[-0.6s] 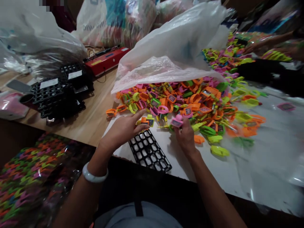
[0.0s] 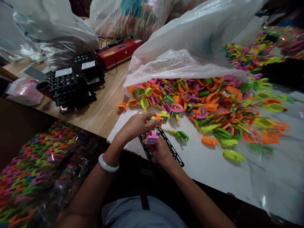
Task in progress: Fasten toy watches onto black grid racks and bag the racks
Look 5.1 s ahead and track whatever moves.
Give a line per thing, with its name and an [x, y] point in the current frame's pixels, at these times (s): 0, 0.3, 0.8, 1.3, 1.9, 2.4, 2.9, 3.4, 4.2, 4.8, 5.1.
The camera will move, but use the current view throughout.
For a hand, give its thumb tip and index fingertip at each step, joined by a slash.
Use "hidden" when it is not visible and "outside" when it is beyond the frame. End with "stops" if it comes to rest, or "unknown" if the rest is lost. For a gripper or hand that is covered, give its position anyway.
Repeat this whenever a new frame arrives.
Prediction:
black grid rack: [164, 146] [164, 146] [163, 146] [163, 144] [160, 145] [160, 144] [159, 145] [161, 143] [160, 145] [158, 146] [159, 146]
orange toy watch: [158, 119] [158, 120] [159, 119] [157, 117] [159, 115] [160, 115] stops
pink toy watch: [152, 138] [144, 138] [146, 137] [145, 137] [144, 132] stops
green toy watch: [181, 136] [181, 136] [181, 136] [181, 136] [185, 133] [188, 130] [178, 130] [155, 128] [153, 127] stops
green toy watch: hidden hidden hidden hidden hidden hidden hidden hidden [186, 115] [161, 126] [157, 125]
left hand: [159, 120]/[157, 119] [160, 120]/[159, 120] [136, 128]/[136, 124] [139, 130]/[140, 128] [144, 135]/[145, 135] [144, 134]/[145, 134] [145, 134]/[145, 134] [144, 134]/[145, 133] stops
right hand: [146, 141]/[144, 139] [143, 140]/[139, 138] [143, 140]/[141, 136] [145, 138]/[140, 136] [177, 133]/[173, 130] [185, 138]/[189, 141] [165, 135]/[164, 133] [152, 133]/[147, 132] [184, 127]/[188, 128] [155, 131]/[154, 129] [160, 131]/[159, 128]

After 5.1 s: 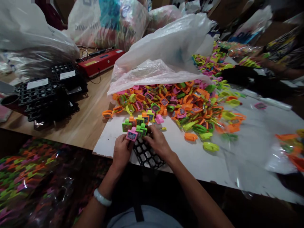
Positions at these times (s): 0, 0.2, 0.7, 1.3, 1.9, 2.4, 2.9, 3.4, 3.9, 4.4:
pink toy watch: [132, 135] [132, 134] [131, 134] [131, 134] [131, 134] [135, 128] hidden hidden hidden hidden
yellow toy watch: hidden hidden [173, 130] [155, 125] [152, 125] [150, 126] hidden hidden hidden hidden
orange toy watch: hidden hidden hidden hidden hidden hidden hidden [174, 113] [151, 119] [153, 120]
left hand: [133, 139]/[133, 136] [133, 139]/[133, 137] [133, 139]/[133, 137] [133, 139]/[133, 137] [133, 139]/[133, 137] [141, 139]/[141, 129] [154, 130]/[153, 122] [149, 127]/[147, 111] [145, 128]/[144, 115] [145, 127]/[143, 115]
right hand: [147, 135]/[146, 132] [182, 125]/[182, 123] [184, 129]/[180, 125] [148, 132]/[149, 130] [148, 133]/[148, 129] [148, 132]/[145, 130] [156, 127]/[153, 128] [165, 123]/[166, 124] [145, 126]/[145, 125] [145, 127]/[144, 124]

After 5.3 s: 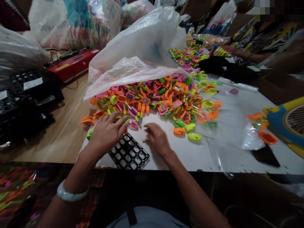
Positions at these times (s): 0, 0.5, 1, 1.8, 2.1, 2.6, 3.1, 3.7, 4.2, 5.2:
black grid rack: [127, 150] [126, 151] [122, 152] [121, 153] [125, 151] [125, 149] [124, 147] [124, 150] [124, 152] [127, 151]
green toy watch: hidden hidden [127, 131] [137, 139] [136, 126] [114, 146] [111, 148] [105, 150] [105, 150] hidden
pink toy watch: hidden hidden [134, 117] [134, 117] [134, 117] [134, 117] [134, 117] [138, 122] [124, 137] [121, 142]
pink toy watch: [134, 125] [134, 125] [137, 128] [156, 120] [156, 120] [156, 120] [156, 120] [156, 120] [156, 120] [148, 121]
left hand: [128, 125]/[129, 116] [124, 126]/[126, 118] [120, 126]/[122, 118] [120, 126]/[121, 117] [126, 120]/[126, 113] [115, 125]/[118, 116] [115, 125]/[118, 115] [115, 124]/[118, 115] [115, 124]/[118, 115] [127, 128]/[125, 114]
right hand: [149, 130]/[143, 127] [151, 137]/[148, 137] [141, 125]/[138, 125] [135, 132]/[133, 135] [134, 135]/[135, 131] [112, 153]/[112, 153] [115, 152]/[112, 151] [133, 132]/[136, 127] [117, 146]/[121, 145] [138, 133]/[141, 132]

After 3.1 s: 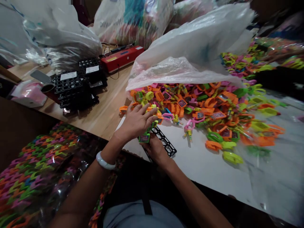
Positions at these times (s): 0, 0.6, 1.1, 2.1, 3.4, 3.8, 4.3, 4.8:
pink toy watch: [167, 117] [174, 121] [157, 131] [157, 135] hidden hidden hidden hidden
pink toy watch: [189, 126] [189, 126] [189, 126] [187, 123] [156, 133] hidden hidden hidden
orange toy watch: hidden hidden hidden [176, 108] [176, 108] [174, 113] [168, 127] [162, 130]
left hand: [155, 117]/[156, 109] [155, 117]/[157, 109] [155, 116]/[156, 109] [166, 124]/[165, 109] [161, 123]/[162, 111] [164, 123]/[164, 110] stops
right hand: [143, 142]/[140, 140] [166, 129]/[168, 126] [149, 137]/[151, 138] [172, 132]/[173, 132] [173, 119]/[175, 118] [176, 124]/[178, 123] [156, 134]/[156, 133] [173, 123]/[173, 120]

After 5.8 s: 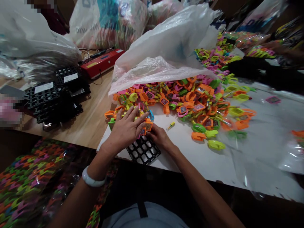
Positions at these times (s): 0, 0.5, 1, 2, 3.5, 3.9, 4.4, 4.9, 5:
black grid rack: [142, 145] [134, 145] [135, 144] [140, 140] [138, 142] [138, 143] [139, 141] stops
orange toy watch: [147, 126] [138, 125] [139, 125] [144, 118] [145, 117] [142, 116] [148, 117] stops
blue toy watch: [151, 116] [151, 116] [144, 120] [133, 139] [128, 143] [130, 142] [133, 141] stops
orange toy watch: hidden hidden [168, 117] [168, 117] [145, 138] [143, 131] [140, 135] stops
left hand: [145, 124]/[147, 113] [136, 124]/[138, 112] [140, 122]/[141, 113] [145, 114]/[147, 108] [145, 117]/[145, 108] [113, 127]/[117, 118] [129, 143]/[131, 141] stops
right hand: [149, 132]/[143, 125] [154, 117]/[149, 112] [152, 118]/[145, 114] [133, 145]/[130, 141] [138, 142]/[140, 137] [141, 140]/[138, 140] [141, 142]/[135, 139] stops

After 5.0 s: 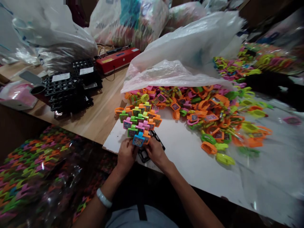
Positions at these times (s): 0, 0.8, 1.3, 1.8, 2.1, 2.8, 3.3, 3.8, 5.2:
black grid rack: [146, 142] [141, 143] [140, 143] [141, 143] [142, 144] [141, 143] [139, 143] [138, 143] [135, 156]
pink toy watch: [127, 124] [123, 121] [123, 122] [122, 123] [120, 124] [119, 123] [117, 123] [118, 123] [108, 137]
green toy watch: [134, 120] [129, 119] [130, 120] [129, 120] [127, 121] [125, 120] [124, 120] [125, 120] [115, 134]
green toy watch: [141, 118] [136, 118] [137, 117] [136, 118] [133, 119] [132, 118] [130, 118] [131, 118] [122, 131]
yellow toy watch: [145, 116] [141, 115] [142, 115] [142, 116] [139, 117] [138, 115] [137, 116] [138, 115] [128, 129]
orange toy watch: [152, 114] [148, 114] [149, 114] [149, 114] [146, 116] [144, 114] [143, 114] [144, 115] [135, 127]
green toy watch: [133, 132] [127, 130] [127, 130] [127, 131] [124, 132] [123, 131] [122, 131] [123, 132] [112, 148]
pink toy watch: [140, 128] [135, 126] [135, 126] [135, 128] [132, 129] [131, 127] [129, 127] [130, 127] [120, 144]
pink toy watch: [146, 125] [141, 125] [141, 125] [141, 126] [138, 127] [137, 125] [136, 125] [137, 125] [127, 141]
orange toy watch: [151, 124] [146, 124] [147, 122] [147, 124] [144, 125] [143, 123] [142, 122] [142, 122] [134, 138]
orange toy watch: [157, 120] [153, 121] [153, 120] [154, 121] [151, 122] [149, 119] [149, 120] [149, 119] [141, 135]
blue toy watch: [139, 141] [131, 139] [133, 138] [133, 140] [130, 143] [129, 141] [128, 141] [130, 141] [118, 160]
orange toy watch: [146, 136] [140, 136] [141, 136] [141, 136] [139, 139] [138, 137] [137, 136] [138, 136] [127, 154]
orange toy watch: [176, 114] [168, 126] [155, 131] [149, 137] [145, 136] [144, 134] [143, 134] [144, 134] [134, 152]
pink toy watch: hidden hidden hidden hidden hidden [153, 131] [157, 130] [150, 131] [141, 148]
left hand: [136, 144]/[137, 142] [133, 143]/[133, 141] [134, 143]/[135, 141] [133, 144]/[134, 141] [131, 146]/[133, 146] [131, 145]/[132, 144] [131, 145]/[132, 144] [131, 145]/[132, 144] [122, 162]/[122, 164]
right hand: [146, 145]/[140, 142] [172, 123]/[170, 120] [145, 138]/[145, 137] [147, 139]/[140, 138] [154, 125]/[153, 126] [165, 134]/[164, 135] [148, 137]/[147, 134] [148, 136]/[142, 133] [150, 135]/[147, 134]

